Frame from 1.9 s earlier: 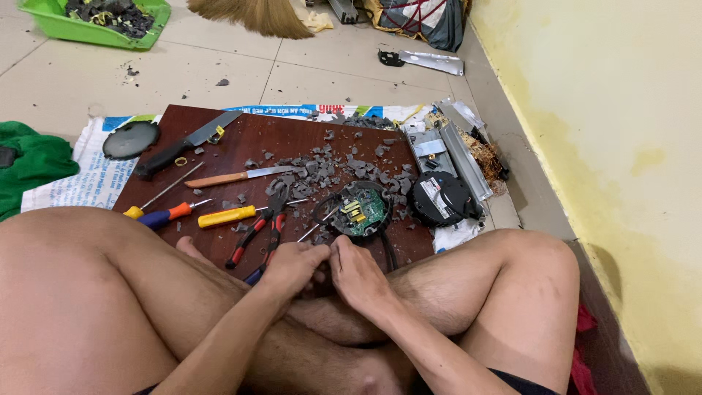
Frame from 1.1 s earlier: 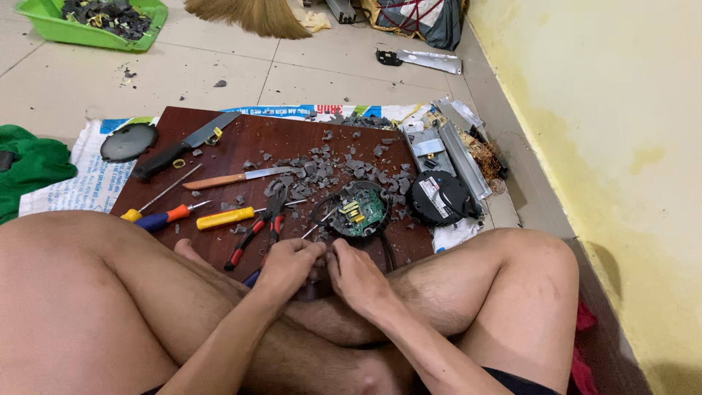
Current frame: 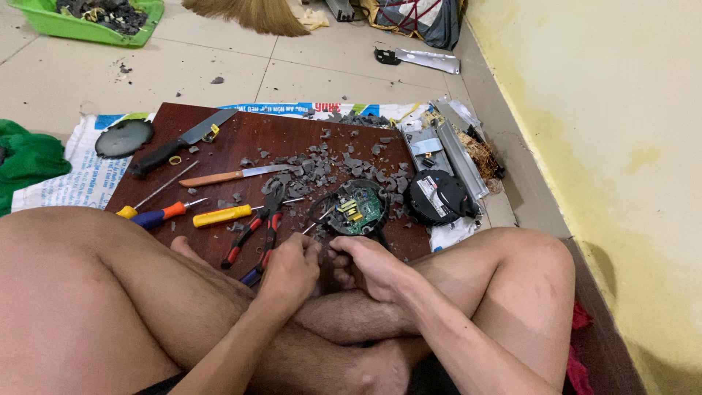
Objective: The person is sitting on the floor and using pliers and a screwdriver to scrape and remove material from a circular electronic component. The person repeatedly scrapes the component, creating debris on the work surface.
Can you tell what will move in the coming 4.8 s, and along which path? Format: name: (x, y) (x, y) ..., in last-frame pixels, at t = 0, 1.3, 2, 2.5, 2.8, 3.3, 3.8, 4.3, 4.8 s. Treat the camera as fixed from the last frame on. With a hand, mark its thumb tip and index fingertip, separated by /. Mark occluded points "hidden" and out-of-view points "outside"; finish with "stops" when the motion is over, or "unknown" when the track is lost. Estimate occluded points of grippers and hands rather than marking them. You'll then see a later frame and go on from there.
small gray-coated fragment: (326, 246) (334, 248) (332, 244) (335, 243) (337, 242) (340, 240) (324, 241) stops
left hand: (313, 247)/(315, 248) (333, 261)/(332, 266) (327, 245)/(333, 249) (299, 245)/(303, 251) (295, 228)/(293, 223) (340, 256)/(339, 254) (324, 248)/(324, 235) (322, 249)/(327, 240) (322, 247)/(327, 243)
right hand: (330, 245)/(329, 256) (337, 239)/(334, 250) (334, 241)/(330, 251) (322, 254)/(324, 261) (320, 260)/(318, 267) (342, 231)/(336, 239) (323, 238)/(320, 247) (323, 243)/(318, 251) (327, 248)/(321, 250)

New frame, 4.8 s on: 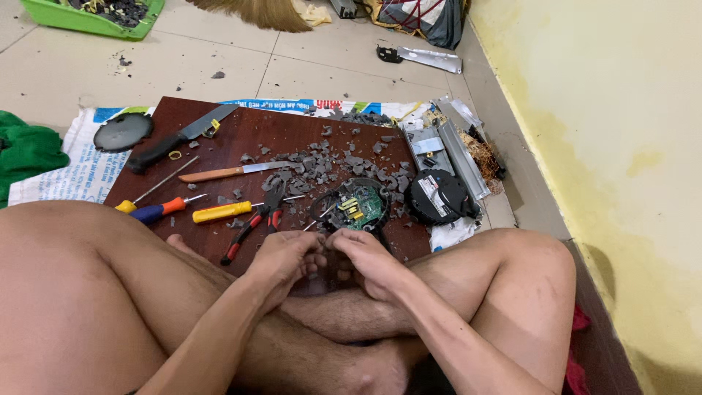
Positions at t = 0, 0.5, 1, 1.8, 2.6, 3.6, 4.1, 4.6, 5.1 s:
round black housing with green circuit board: (358, 206) (358, 206) (358, 206) (358, 206) (358, 206) (358, 206) (358, 206) (358, 205) (363, 220)
small gray-coated fragment: (325, 240) (324, 243) (324, 241) (314, 251) hidden (323, 249) hidden hidden hidden
left hand: (323, 243)/(327, 240) (322, 250)/(324, 241) (319, 245)/(314, 245) (315, 257)/(319, 268) (316, 245)/(317, 257) (327, 248)/(332, 259) (320, 241)/(324, 251) (294, 247)/(287, 240) (282, 256)/(283, 264)
right hand: (327, 245)/(321, 247) (327, 243)/(323, 246) (327, 240)/(321, 242) (314, 273)/(316, 267) (353, 197)/(361, 206) (326, 248)/(325, 245) (380, 185)/(377, 183) (364, 215)/(393, 194) (389, 213)/(403, 197)

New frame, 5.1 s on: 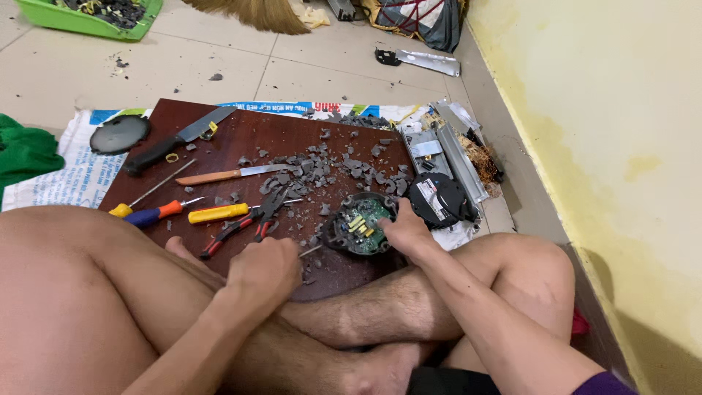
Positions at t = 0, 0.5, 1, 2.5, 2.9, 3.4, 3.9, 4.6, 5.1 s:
round black housing with green circuit board: (362, 225) (355, 238) (351, 241) (345, 244) (340, 238) (345, 240) (345, 239) (347, 238) (348, 244)
long screwdriver with dark blue handle: (302, 253) (323, 252) hidden (319, 256) (330, 254) (341, 253) hidden hidden hidden
left hand: (280, 262)/(281, 270) (313, 261)/(320, 261) (307, 257)/(308, 260) (307, 272)/(329, 264) (335, 272)/(329, 263) (338, 271)/(343, 259) (336, 282)/(343, 277) (330, 285)/(333, 264) (329, 276)/(321, 260)
right hand: (387, 218)/(401, 202) (366, 230)/(377, 203) (355, 234)/(360, 209) (351, 239)/(362, 225) (353, 235)/(354, 211) (356, 235)/(359, 209) (358, 236)/(362, 217) (359, 237)/(363, 214) (354, 240)/(361, 212)

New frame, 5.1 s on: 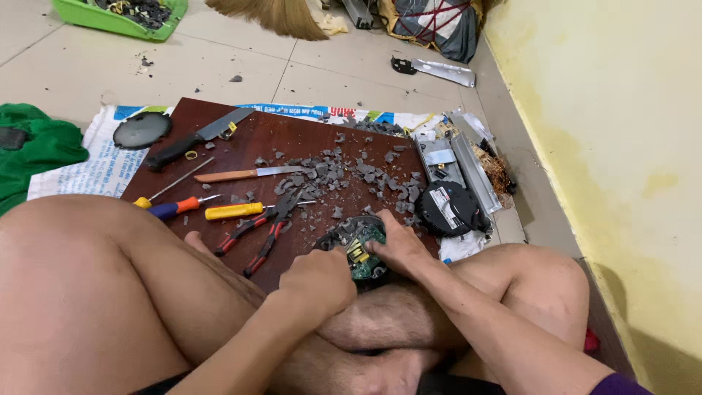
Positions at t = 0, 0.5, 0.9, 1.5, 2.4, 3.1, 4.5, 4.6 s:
round black housing with green circuit board: (360, 248) (362, 244) (359, 249) (360, 252) (358, 241) (361, 250) (347, 258) (345, 258)
long screwdriver with dark blue handle: hidden hidden hidden hidden (326, 241) (318, 249) (295, 248) (308, 249)
left hand: (342, 278)/(333, 262) (341, 269)/(344, 275) (324, 240)/(319, 247) (320, 238)/(309, 251) (315, 246)/(310, 241) (293, 254)/(289, 258) (289, 254)/(288, 251) (296, 243)/(290, 236)
right hand: (366, 244)/(374, 217) (364, 244)/(371, 220) (363, 243)/(368, 215) (363, 249)/(365, 220) (360, 241)/(363, 217) (358, 230)/(367, 215) (357, 208)/(354, 222) (358, 207)/(357, 223)

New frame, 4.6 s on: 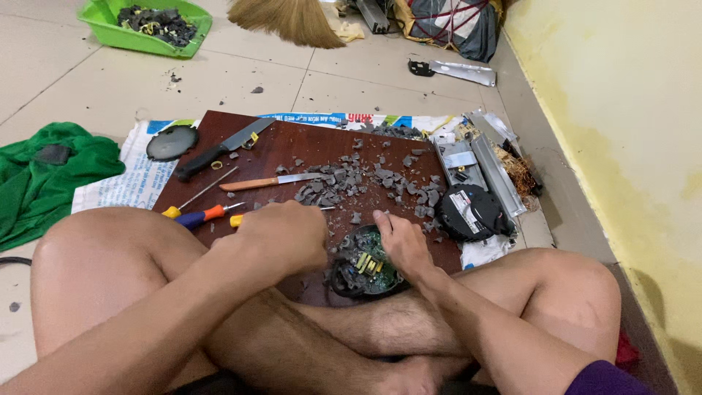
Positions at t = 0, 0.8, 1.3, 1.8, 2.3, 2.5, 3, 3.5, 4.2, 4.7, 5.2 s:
round black housing with green circuit board: (366, 263) (369, 263) (369, 262) (369, 258) (371, 254) (371, 254) (373, 252) (373, 255) (377, 256) (375, 255) (376, 248)
long screwdriver with dark blue handle: (330, 255) (320, 264) (327, 261) (303, 261) (308, 260) (311, 260) (317, 258) (339, 258) (360, 263) (358, 263) hidden
left hand: (318, 249)/(313, 242) (307, 268)/(299, 269) (315, 250)/(313, 251) (292, 260)/(305, 261) (317, 254)/(308, 254) (323, 250)/(316, 256) (305, 264)/(317, 264) (320, 261)/(314, 261) (346, 255)/(337, 257) (335, 267)/(334, 271) (365, 277)/(366, 281)

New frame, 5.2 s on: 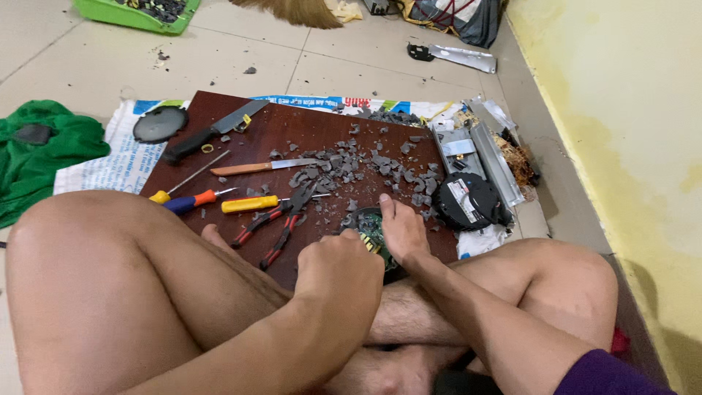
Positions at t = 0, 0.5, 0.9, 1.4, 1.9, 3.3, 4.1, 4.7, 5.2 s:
round black housing with green circuit board: (370, 236) (363, 240) (387, 258) (369, 242) (370, 244) (381, 225) (400, 227) (394, 226) (389, 228)
red and black pliers: (283, 214) (283, 214) (283, 214) (283, 214) (283, 214) (283, 214) (310, 195) (389, 252) (384, 255)
long screwdriver with dark blue handle: hidden hidden hidden (344, 242) (335, 271) (332, 255) (368, 244) stops
left hand: (359, 266)/(360, 270) (392, 284)/(381, 277) (371, 227)/(377, 203) (327, 238)/(342, 248) (327, 269)/(338, 266) (327, 258)/(327, 261) (284, 214)/(276, 199) (350, 254)/(345, 256) (364, 261)/(349, 265)
right hand: (384, 195)/(381, 215) (386, 196)/(380, 224) (384, 190)/(375, 204) (388, 188)/(386, 196) (389, 192)/(389, 199) (390, 238)/(405, 197) (432, 195)/(432, 213) (417, 197)/(431, 205) (412, 201)/(423, 206)

